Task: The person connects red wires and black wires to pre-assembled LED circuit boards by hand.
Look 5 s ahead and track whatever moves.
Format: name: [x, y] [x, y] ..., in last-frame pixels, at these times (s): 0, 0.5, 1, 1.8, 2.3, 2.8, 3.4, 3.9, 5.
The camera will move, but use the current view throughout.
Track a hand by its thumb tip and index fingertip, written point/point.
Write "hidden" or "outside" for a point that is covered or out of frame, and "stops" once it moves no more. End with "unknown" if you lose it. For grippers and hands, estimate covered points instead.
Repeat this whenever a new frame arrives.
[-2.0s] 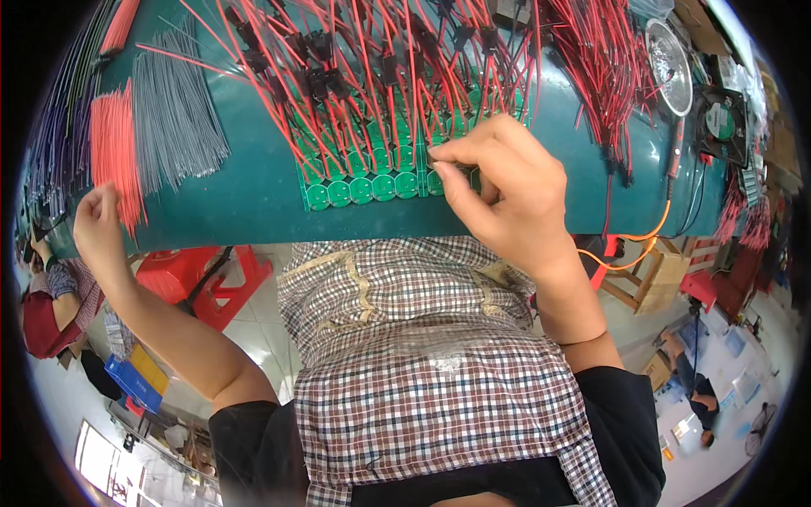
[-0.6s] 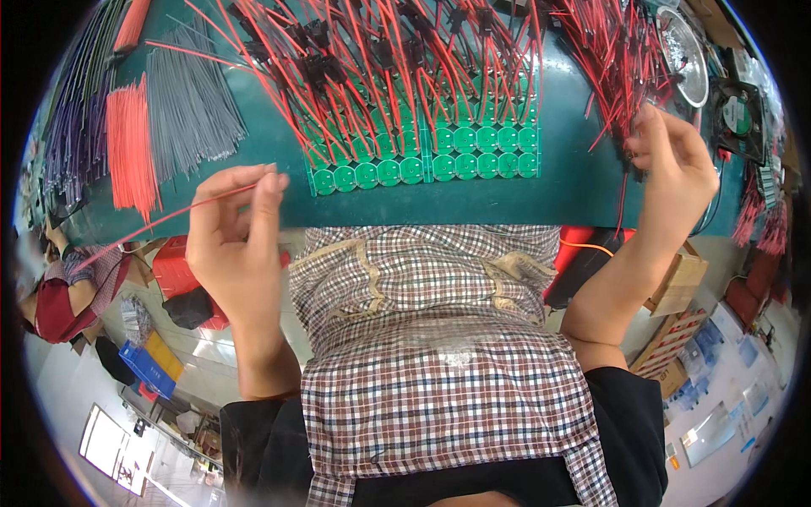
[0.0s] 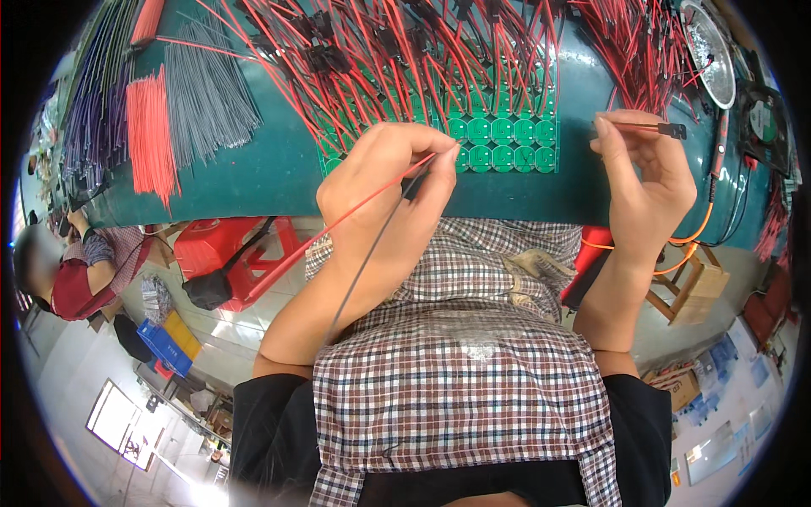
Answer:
red wire: [348, 215] [359, 219] [369, 211] [451, 72] hidden hidden hidden hidden hidden
dark gray wire: [373, 248] [378, 251] [415, 232] hidden hidden hidden hidden hidden hidden
red and black lead with plug: [640, 125] [635, 121] [629, 117] [572, 141] [544, 133] [547, 134] [518, 107] [507, 87] hidden
left hand: [447, 153]/[440, 148] [447, 157]/[439, 150] [445, 153]/[442, 143] [451, 140]/[441, 119] [202, 109]/[193, 98] [151, 168]/[147, 176] [183, 129]/[183, 134] [181, 127]/[184, 130] [468, 155]/[462, 148]

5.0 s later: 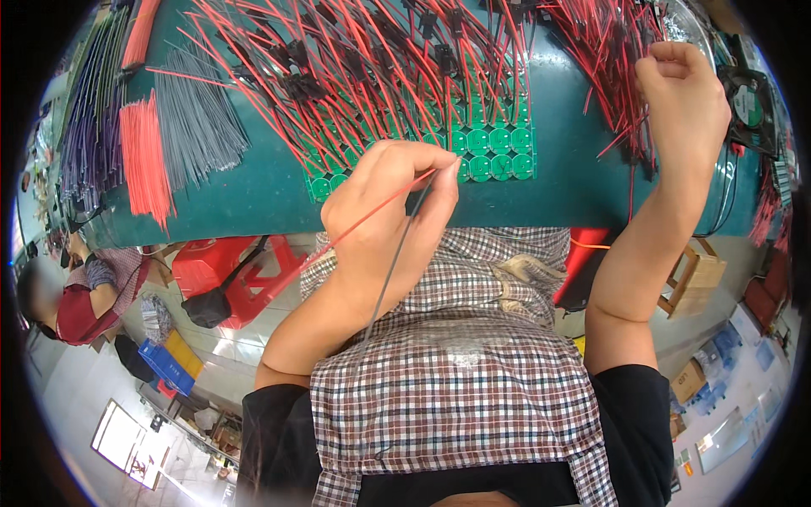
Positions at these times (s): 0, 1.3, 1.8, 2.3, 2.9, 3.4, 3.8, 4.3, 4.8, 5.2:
red wire: [348, 232] [374, 82] [457, 70] hidden hidden hidden hidden hidden hidden hidden
red and black lead with plug: hidden [620, 102] [586, 130] [552, 145] [551, 148] [527, 148] [497, 105] [478, 96] stops
red wire: hidden hidden hidden hidden hidden [188, 104] [182, 107] [193, 199] [390, 215] [380, 223]
dark gray wire: hidden hidden hidden hidden hidden hidden hidden [205, 164] [288, 209] [382, 258]
left hand: [450, 169]/[443, 163] [457, 156]/[445, 142] [455, 157]/[449, 131] [219, 147]/[209, 136] [152, 188]/[151, 195] [189, 147]/[189, 149] [192, 145]/[192, 151] [252, 183]/[250, 175] [450, 176]/[446, 168] [464, 164]/[459, 160]
right hand: [648, 66]/[655, 54] [605, 107]/[601, 97] [559, 143]/[554, 129] [506, 154]/[514, 151] [501, 148]/[515, 147] [495, 149]/[507, 139] [490, 147]/[506, 130] [552, 142]/[553, 136] [636, 136]/[644, 136] [672, 116]/[680, 117]

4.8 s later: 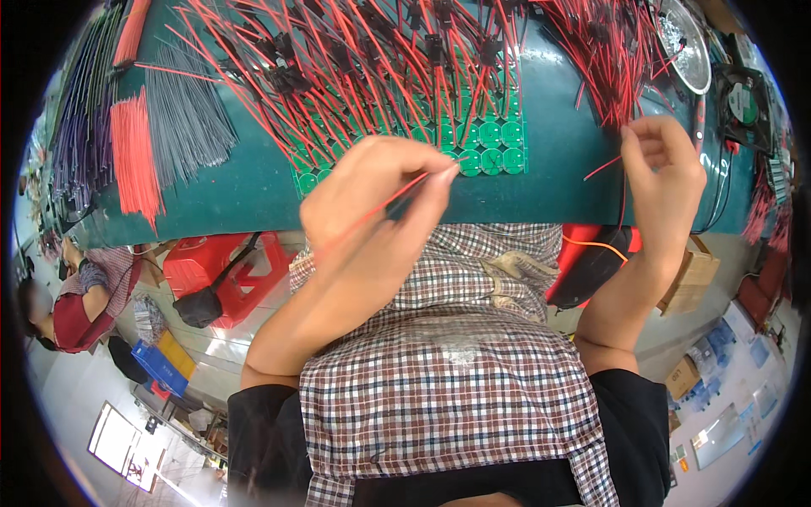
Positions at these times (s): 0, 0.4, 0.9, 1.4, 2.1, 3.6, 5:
red wire: [378, 210] [368, 219] [379, 232] [390, 229] hidden hidden hidden
dark gray wire: [275, 206] [370, 254] [411, 248] [421, 237] hidden hidden hidden
red and black lead with plug: hidden [679, 111] [670, 113] [663, 123] [580, 159] [536, 148] [479, 101]
left hand: [439, 171]/[434, 162] [454, 159]/[448, 155] [455, 157]/[458, 151] [461, 150]/[455, 140] [460, 145]/[452, 128] [146, 171]/[145, 175] [296, 197]/[288, 183]
right hand: [629, 131]/[638, 131] [667, 111]/[674, 112] [654, 115]/[662, 97] [639, 115]/[648, 108] [535, 143]/[546, 135] [501, 143]/[511, 131] [500, 157]/[498, 146]

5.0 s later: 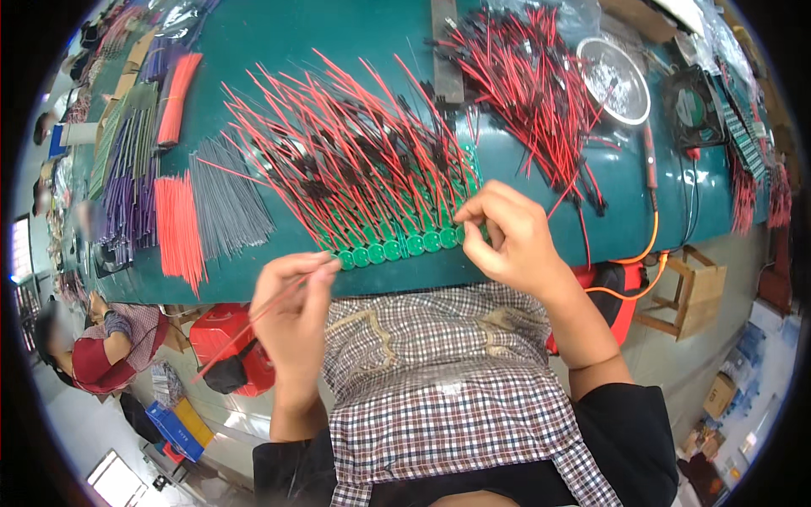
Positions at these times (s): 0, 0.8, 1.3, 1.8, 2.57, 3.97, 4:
red wire: [260, 317] [395, 293] [402, 296] [421, 292] [461, 161] hidden hidden
dark gray wire: [266, 304] [391, 291] [403, 308] [426, 297] hidden hidden hidden
red and black lead with plug: hidden hidden [593, 171] [579, 175] [522, 208] [497, 198] [496, 195]
left hand: [324, 269]/[318, 259] [451, 230]/[445, 226] [451, 230]/[445, 229] [452, 228]/[449, 223] [455, 224]/[448, 208] [185, 239]/[181, 246] [191, 233]/[188, 239]
right hand: [473, 228]/[470, 220] [570, 183]/[576, 198] [584, 179]/[592, 188] [562, 183]/[570, 179] [495, 215]/[499, 206] [488, 212]/[490, 196] [487, 212]/[490, 194]

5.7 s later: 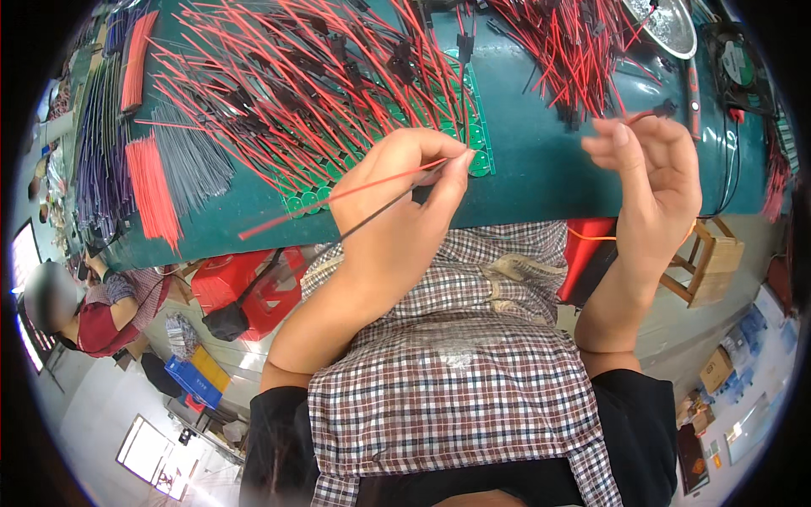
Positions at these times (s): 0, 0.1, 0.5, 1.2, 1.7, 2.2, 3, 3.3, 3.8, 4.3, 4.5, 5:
red wire: [348, 193] [356, 202] [377, 216] [386, 228] [404, 156] [472, 68] hidden hidden hidden hidden hidden hidden
dark gray wire: [367, 221] [412, 240] [435, 233] [433, 233] [429, 119] hidden hidden hidden hidden hidden hidden hidden
red and black lead with plug: [634, 119] [620, 116] [614, 114] [610, 115] [616, 126] [605, 130] [458, 193] [393, 180] [370, 181] [344, 199] [329, 191] [329, 153]
left hand: [463, 156]/[455, 150] [466, 156]/[456, 152] [463, 159]/[456, 153] [462, 154]/[458, 148] [468, 151]/[459, 136] [461, 143]/[459, 125] [172, 198]/[170, 201] [170, 192]/[165, 197] [217, 141]/[215, 149] [208, 152]/[208, 163] [204, 150]/[203, 156] [234, 187]/[233, 182]
right hand: [618, 129]/[623, 122] [610, 125]/[617, 109] [602, 125]/[607, 110] [598, 123]/[603, 111] [597, 125]/[608, 116] [575, 134]/[586, 130] [428, 197]/[438, 184] [377, 186]/[384, 177] [364, 183]/[368, 174] [352, 195]/[342, 185] [351, 196]/[331, 174] [346, 192]/[343, 193]

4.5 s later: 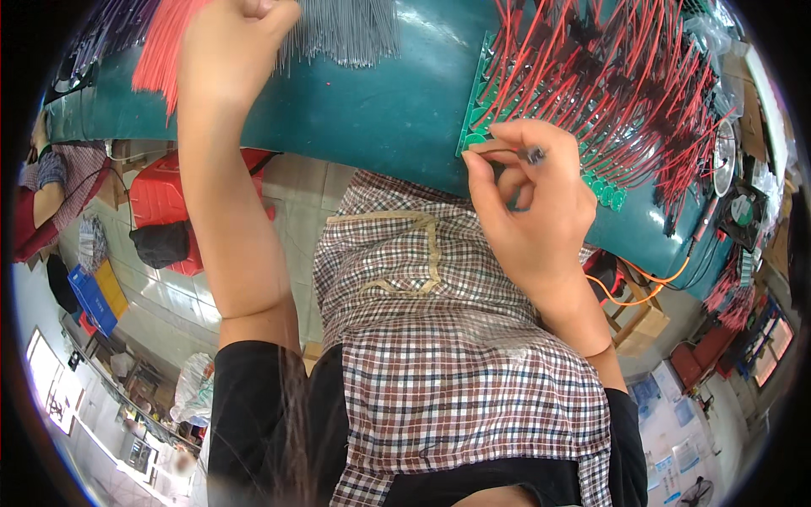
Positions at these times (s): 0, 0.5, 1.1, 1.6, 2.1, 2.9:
red and black lead with plug: [504, 151] [523, 116] [503, 119] stops
red wire: hidden [270, 39] [327, 192] [341, 194] [351, 215] [373, 123]
dark gray wire: hidden hidden hidden [353, 214] [354, 225] [371, 166]
left hand: [284, 8]/[266, 17] [358, 69]/[353, 62] [442, 165]/[444, 158] [451, 171]/[453, 164] [452, 170]/[454, 164] [465, 163]/[467, 153]
right hand: [478, 161]/[503, 134] [477, 154]/[490, 157] [664, 154]/[668, 163] [686, 164]/[686, 170] [689, 172]/[688, 176] [673, 186]/[666, 170]

